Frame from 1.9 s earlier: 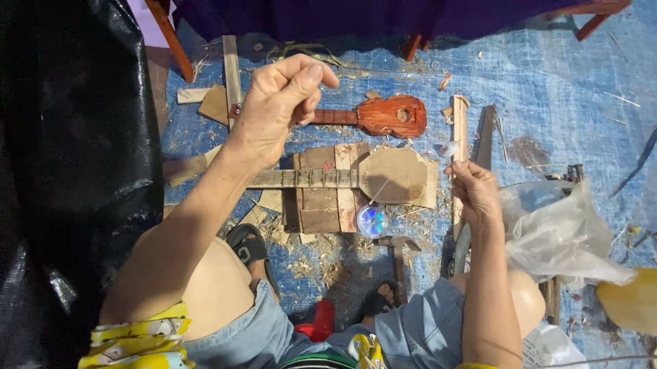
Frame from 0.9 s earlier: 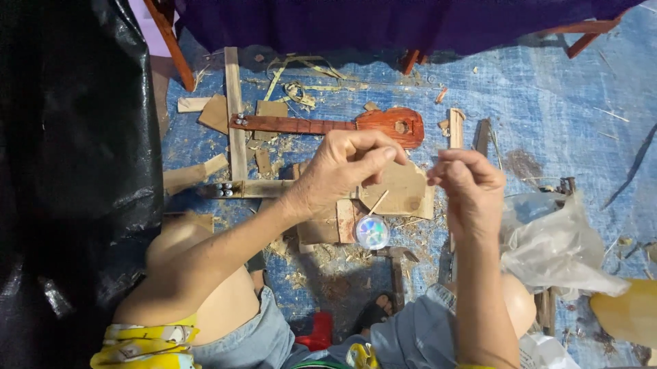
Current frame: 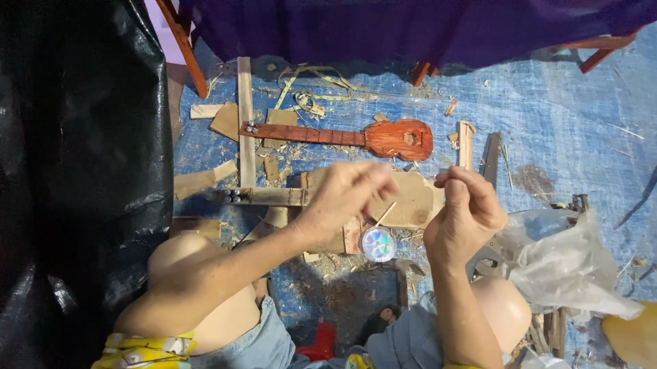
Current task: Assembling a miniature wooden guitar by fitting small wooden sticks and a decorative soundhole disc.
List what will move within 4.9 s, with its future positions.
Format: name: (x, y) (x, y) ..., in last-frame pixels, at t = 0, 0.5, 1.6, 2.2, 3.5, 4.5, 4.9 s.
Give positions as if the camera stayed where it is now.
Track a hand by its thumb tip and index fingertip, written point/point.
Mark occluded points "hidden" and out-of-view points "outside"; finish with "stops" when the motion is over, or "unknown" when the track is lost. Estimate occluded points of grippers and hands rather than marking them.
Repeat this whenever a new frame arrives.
thin clear nylon string: (433, 182) (394, 190) (400, 184) (407, 195) (394, 202) (400, 216) (401, 197)
left hand: (390, 166)/(396, 188) (394, 169)/(400, 167) (389, 187)/(395, 177) (389, 195)/(397, 188) (384, 188)/(395, 179) (392, 213)/(389, 214) (388, 184)/(391, 191)
right hand: (452, 180)/(455, 172) (390, 212)/(386, 211) (432, 189)/(428, 189) (422, 190)/(429, 186) (411, 204)/(414, 209) (407, 206)/(411, 206) (411, 198)/(423, 190)

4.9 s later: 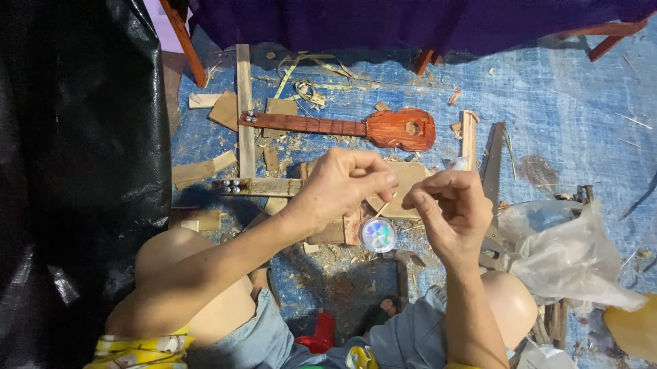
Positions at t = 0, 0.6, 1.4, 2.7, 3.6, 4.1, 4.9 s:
thin clear nylon string: (404, 190) (404, 172) (392, 172) (396, 177) (406, 196) (400, 178) (401, 182)
left hand: (391, 176)/(394, 183) (408, 169)/(410, 172) (391, 170)/(394, 182) (384, 171)/(405, 161) (397, 206)/(400, 200) (393, 177)/(394, 172) (396, 177)/(399, 175)
right hand: (415, 191)/(427, 183) (402, 173)/(421, 160) (395, 173)/(396, 176) (403, 185)/(404, 189) (415, 184)/(410, 184) (407, 198)/(416, 163) (389, 187)/(415, 166)

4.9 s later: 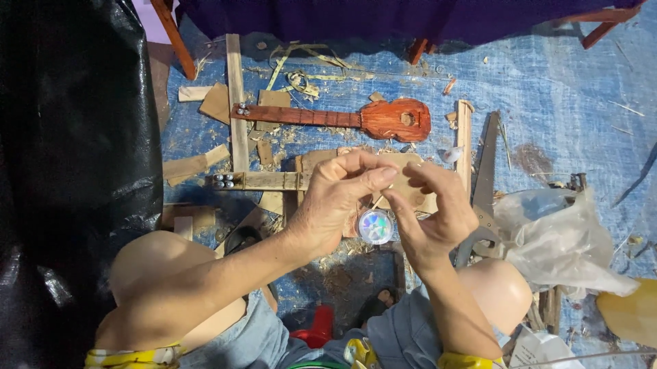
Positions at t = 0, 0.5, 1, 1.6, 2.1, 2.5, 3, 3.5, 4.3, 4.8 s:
thin clear nylon string: (396, 177) (398, 179) (392, 174) (397, 189) (392, 189) (391, 193) (392, 203) (393, 191) (392, 187) (397, 182)
left hand: (390, 172)/(394, 170) (396, 178)/(396, 173) (383, 162)/(385, 159) (388, 177)/(389, 183) (378, 176)/(379, 192) (364, 180)/(382, 177) (361, 179)/(367, 184) (366, 182)/(382, 182) (381, 181)/(383, 186) (391, 173)/(396, 173)
right hand: (384, 183)/(410, 161) (403, 176)/(405, 182) (399, 186)/(403, 189) (408, 189)/(414, 193) (410, 185)/(412, 191) (401, 205)/(404, 209) (377, 209)/(382, 206) (382, 189)/(390, 192) (391, 189)/(406, 175) (398, 184)/(411, 185)

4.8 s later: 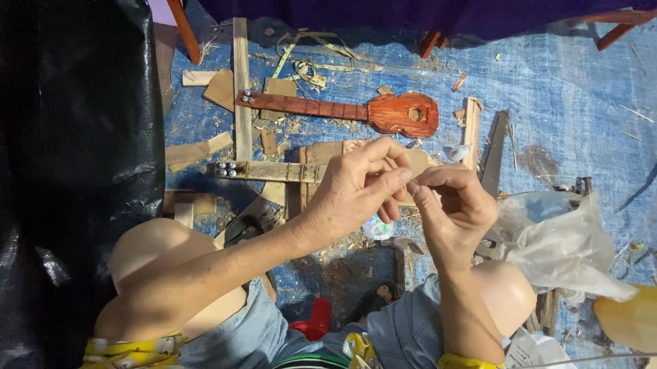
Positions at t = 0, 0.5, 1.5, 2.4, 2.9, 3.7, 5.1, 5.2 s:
thin clear nylon string: (411, 179) (406, 188) (389, 173) (388, 163) (393, 156) (384, 169) (409, 181) (408, 182)
left hand: (408, 170)/(412, 170) (404, 178)/(410, 186) (366, 126)/(377, 134) (373, 130)/(381, 143) (374, 130)/(382, 140) (397, 154)/(400, 160) (411, 192)/(406, 175) (410, 192)/(404, 178)
right hand: (411, 181)/(424, 183) (406, 192)/(426, 188) (405, 200)/(427, 176) (414, 179)/(395, 178) (416, 173)/(401, 176) (382, 190)/(375, 177) (415, 173)/(442, 183) (414, 171)/(436, 186)

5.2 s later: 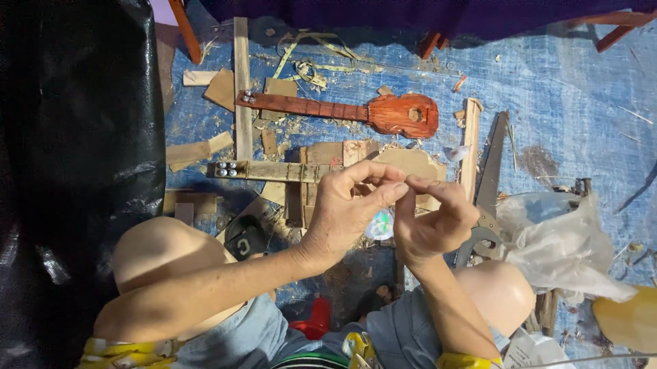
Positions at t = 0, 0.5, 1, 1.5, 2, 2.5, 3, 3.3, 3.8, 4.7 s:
thin clear nylon string: (408, 181) (400, 183) (409, 168) (392, 174) (392, 179) (393, 176) (395, 173) (393, 171) (390, 172) (412, 179)
left hand: (409, 192)/(404, 178) (385, 178)/(389, 177) (379, 165)/(382, 166) (384, 168)/(385, 168) (391, 171)/(391, 172) (392, 175)/(392, 178) (390, 177)/(390, 181) (385, 173)/(386, 178) (384, 169)/(385, 176) (392, 185)/(396, 187)
right hand: (414, 171)/(436, 185) (409, 185)/(432, 196) (442, 172)/(442, 167) (425, 193)/(398, 206) (397, 181)/(395, 188) (398, 171)/(402, 183) (394, 173)/(405, 180) (396, 168)/(406, 180) (390, 171)/(396, 170) (424, 175)/(435, 177)

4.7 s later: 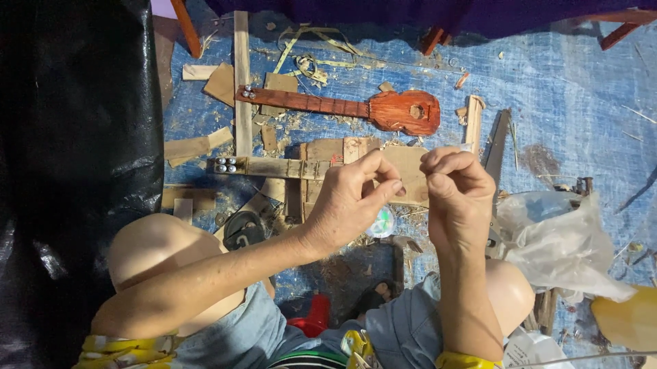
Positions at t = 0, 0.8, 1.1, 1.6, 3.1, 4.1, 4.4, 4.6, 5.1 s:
thin clear nylon string: (415, 178) (424, 185) (418, 187) (409, 196) (402, 169) (418, 186) (402, 174) (402, 177) (393, 170)
left hand: (394, 184)/(399, 186) (398, 207)/(404, 210) (396, 204)/(401, 211) (390, 222)/(387, 233) (379, 177)/(382, 181) (377, 190)/(397, 183) (384, 187)/(391, 174) (380, 198)/(394, 177) (374, 173)/(379, 172)
right hand: (427, 175)/(437, 177) (462, 158)/(458, 162) (452, 157)/(452, 163) (435, 156)/(441, 165) (428, 152)/(425, 173) (421, 156)/(419, 178) (421, 156)/(419, 180) (415, 159)/(415, 183) (405, 162)/(403, 176)

